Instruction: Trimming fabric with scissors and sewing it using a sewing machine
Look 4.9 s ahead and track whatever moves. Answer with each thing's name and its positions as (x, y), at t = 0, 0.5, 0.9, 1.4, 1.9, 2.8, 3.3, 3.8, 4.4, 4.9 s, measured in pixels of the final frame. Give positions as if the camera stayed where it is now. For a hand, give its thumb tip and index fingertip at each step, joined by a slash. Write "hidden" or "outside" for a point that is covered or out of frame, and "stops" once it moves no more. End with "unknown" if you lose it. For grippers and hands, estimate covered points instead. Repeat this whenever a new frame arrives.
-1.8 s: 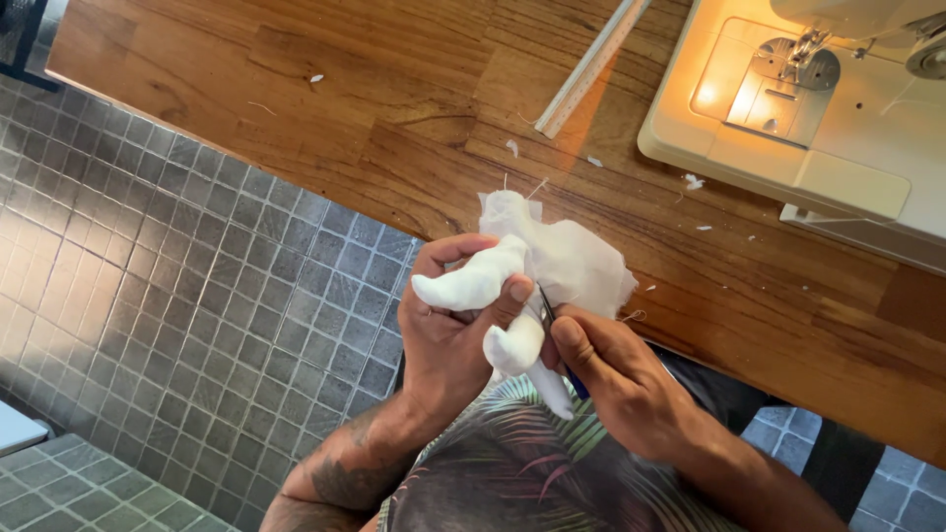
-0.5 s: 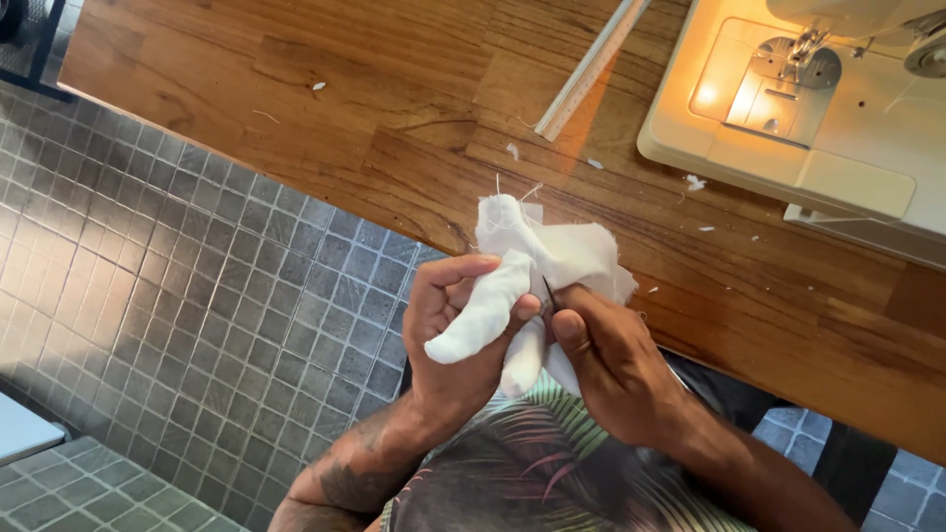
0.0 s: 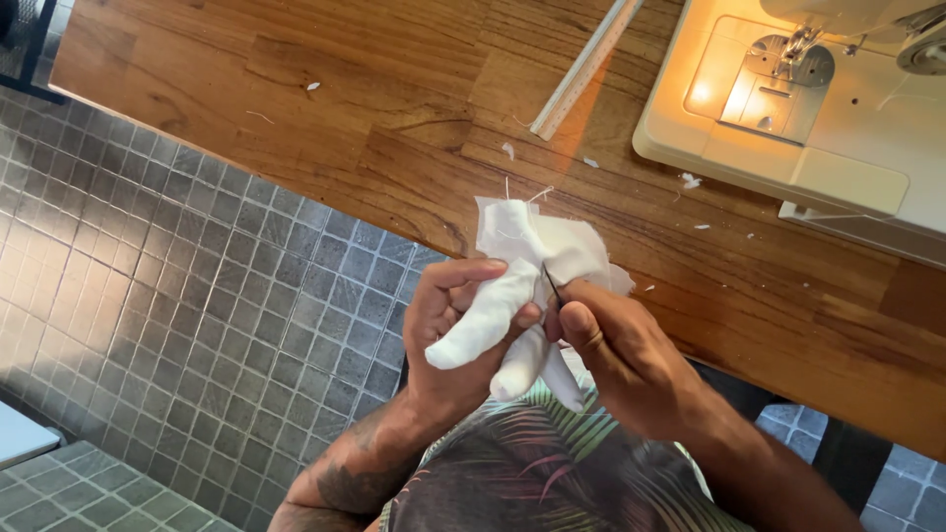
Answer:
white stuffed fabric spike strip: (510, 307) (509, 304) (512, 303) (508, 303) (509, 303) (507, 301) (491, 288) (486, 308) (495, 318) (496, 321)
dark blue thread snips: (557, 299) (562, 316) (563, 312) (568, 324) (571, 328) (582, 323) (578, 311) (564, 289) (569, 289) (572, 284)
flat white fabric scrap: (582, 257) (584, 256) (583, 250) (584, 255) (582, 257) (581, 256) (572, 237) (561, 234) (568, 238) (572, 246)
left hand: (534, 314)/(493, 276) (539, 311)/(501, 272) (537, 313)/(501, 271) (530, 306)/(492, 268) (536, 311)/(497, 271) (532, 323)/(508, 274) (516, 312)/(515, 235) (506, 308)/(529, 243) (515, 316)/(543, 249) (508, 321)/(548, 248)
right hand: (573, 314)/(561, 350) (570, 308)/(564, 353) (571, 304)/(555, 344) (576, 309)/(560, 357) (580, 314)/(561, 359) (583, 302)/(569, 356) (578, 294)/(574, 347) (566, 293)/(571, 341) (576, 296)/(586, 341) (581, 294)/(612, 334)

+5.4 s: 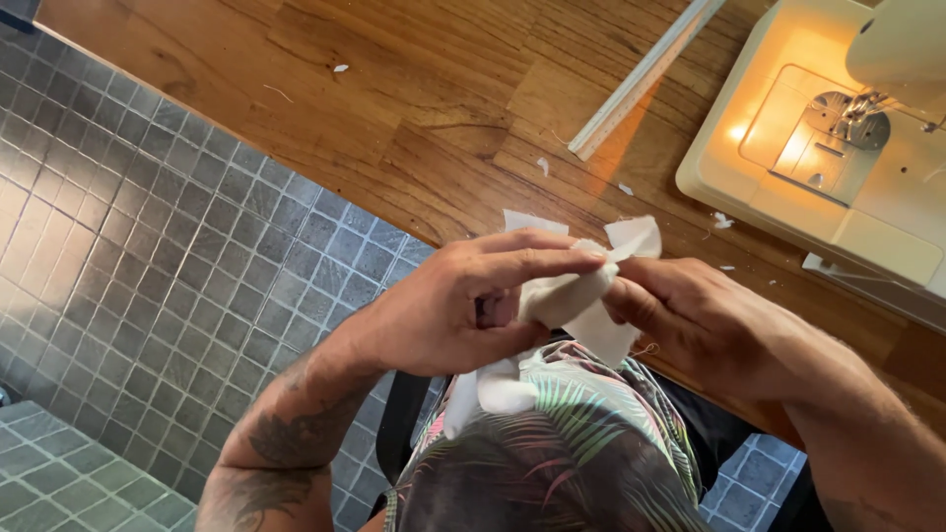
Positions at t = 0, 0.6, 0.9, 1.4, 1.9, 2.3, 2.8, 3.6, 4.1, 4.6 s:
white stuffed fabric spike strip: (535, 318) (414, 156) (386, 169) (555, 233) (748, 313) (765, 306) (784, 333) (773, 346) (761, 341) (743, 342)
dark blue thread snips: (547, 191) (489, 55) (534, 65) stops
flat white fabric scrap: (612, 296) (579, 237) (572, 163) (527, 139) stops
left hand: (556, 326)/(595, 258) (429, 98)/(413, 16) (381, 129)/(351, 62) (557, 260)/(556, 249) (703, 325)/(739, 299) (784, 274)/(801, 264) (781, 304)/(792, 293) (765, 326)/(756, 321) (760, 321)/(762, 302) (757, 320)/(749, 282)
right hand: (608, 292)/(623, 323) (482, 66)/(516, 63) (541, 243)/(551, 241) (643, 200)/(596, 186) (825, 258)/(789, 249) (789, 270)/(777, 265) (826, 288)/(810, 287) (814, 309)/(798, 298) (800, 305)/(806, 276) (764, 296)/(798, 277)

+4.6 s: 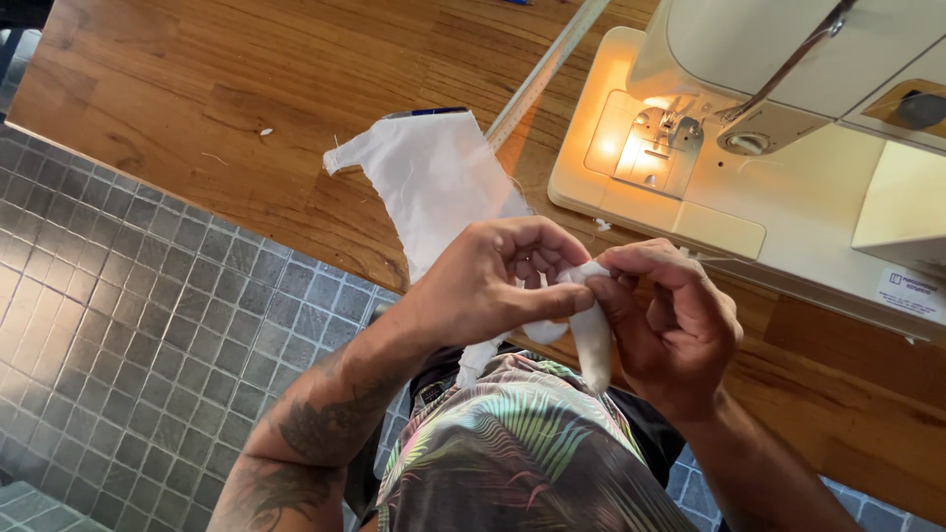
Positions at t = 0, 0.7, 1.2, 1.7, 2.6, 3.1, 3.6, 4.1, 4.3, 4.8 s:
white stuffed fabric spike strip: (585, 322) (559, 312) (556, 317) (550, 322) (564, 329) (556, 326) (546, 304) (558, 244) stops
left hand: (589, 301)/(588, 271) (586, 276)/(582, 270) (569, 287)/(574, 282) (564, 288)/(572, 280) (577, 281)/(571, 279) (579, 272)/(573, 273) (573, 245)/(573, 242) (603, 142)/(607, 143) (613, 143)/(618, 138) (607, 147)/(607, 150)
right hand: (598, 281)/(618, 261) (616, 296)/(614, 271) (606, 296)/(603, 284) (593, 311)/(601, 306) (604, 289)/(603, 285) (596, 287)/(597, 278) (584, 265)/(590, 263) (614, 164)/(617, 164) (623, 168)/(628, 167) (667, 141)/(679, 137)

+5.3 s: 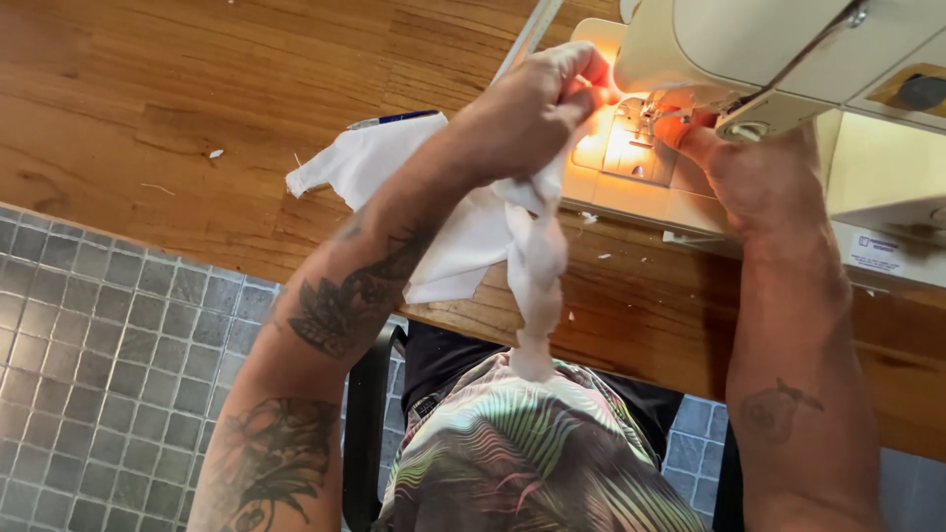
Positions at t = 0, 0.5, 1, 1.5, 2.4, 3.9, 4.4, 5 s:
white stuffed fabric spike strip: (538, 251) (528, 253) (527, 257) (526, 258) (505, 258) (486, 216) stops
left hand: (599, 96)/(607, 109) (643, 113)/(626, 112) (641, 112)/(616, 121) (642, 122)/(627, 107) (569, 134)/(562, 141) (520, 68)/(518, 72) (609, 87)/(608, 47) (557, 62)/(578, 62)
right hand: (668, 127)/(693, 128) (662, 123)/(707, 134) (656, 125)/(708, 160) (663, 125)/(715, 169) (681, 164)/(642, 177) (545, 130)/(610, 207) (577, 190)/(602, 151) (521, 165)/(598, 96)

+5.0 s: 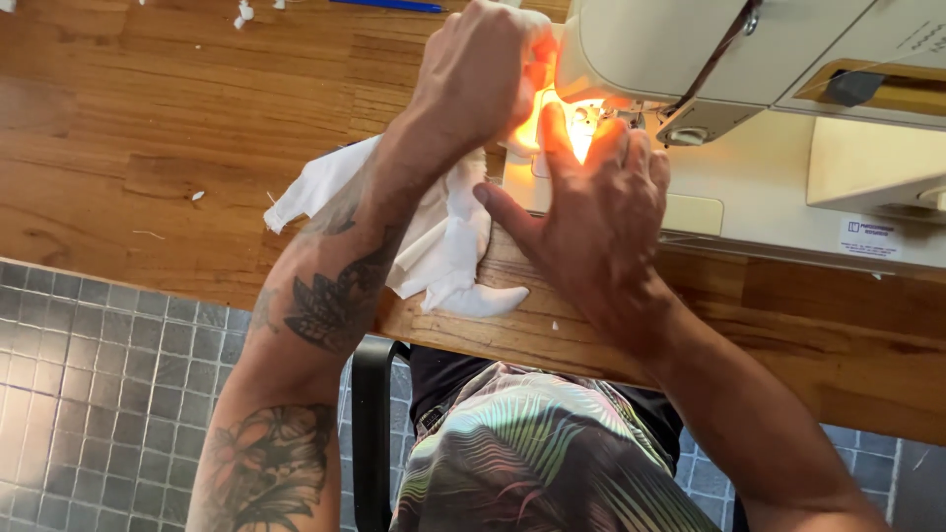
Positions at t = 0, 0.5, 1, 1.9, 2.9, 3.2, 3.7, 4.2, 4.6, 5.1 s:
white stuffed fabric spike strip: (464, 229) (455, 251) (483, 336) (578, 333) (582, 361) (588, 359) (587, 349) (568, 343) (530, 302) (544, 259)
left hand: (513, 72)/(534, 69) (481, 55)/(504, 78) (427, 387)/(462, 82) (601, 364)/(581, 306) (600, 341)/(584, 322) (607, 315)/(592, 270) (601, 295)/(589, 260) (575, 268)/(563, 254) (510, 202)/(504, 188) (565, 152)/(545, 143)
right hand: (481, 184)/(553, 105) (477, 256)/(509, 165) (515, 301)/(516, 283) (639, 284)/(650, 265) (612, 337)/(630, 277) (607, 305)/(632, 242) (615, 278)/(646, 236) (585, 261)/(599, 239) (542, 220)/(561, 218) (570, 161)/(589, 177)

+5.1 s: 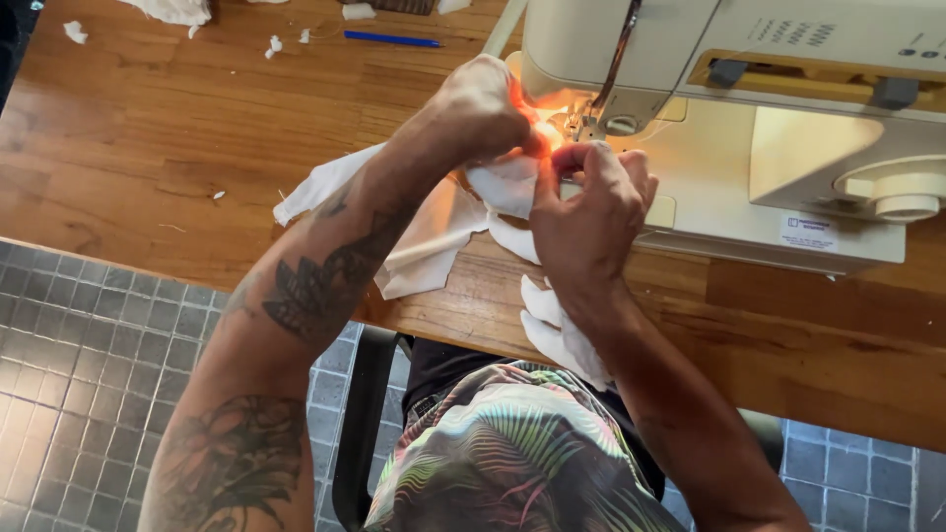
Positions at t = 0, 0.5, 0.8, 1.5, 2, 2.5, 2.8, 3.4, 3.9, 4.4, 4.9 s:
white stuffed fabric spike strip: (520, 244) (541, 239) (545, 229) (538, 222) (536, 223) (536, 219) (537, 217) (532, 219) (533, 218) (531, 217) (542, 216)
left hand: (540, 150)/(522, 142) (566, 135)/(518, 134) (548, 160)/(531, 138) (540, 141)/(515, 143) (534, 161)/(528, 152) (541, 147)/(530, 133) (543, 144)/(541, 124) (555, 117)/(527, 130) (559, 122)/(514, 138) (560, 120)/(508, 137) (539, 140)/(516, 125)
right hand: (542, 156)/(559, 170) (571, 192)/(552, 152) (575, 181)/(557, 143) (569, 189)/(551, 145) (568, 196)/(569, 155) (563, 189)/(569, 148) (563, 189)/(565, 140) (556, 192)/(587, 139) (560, 188)/(570, 157) (564, 184)/(568, 161) (589, 173)/(587, 155)

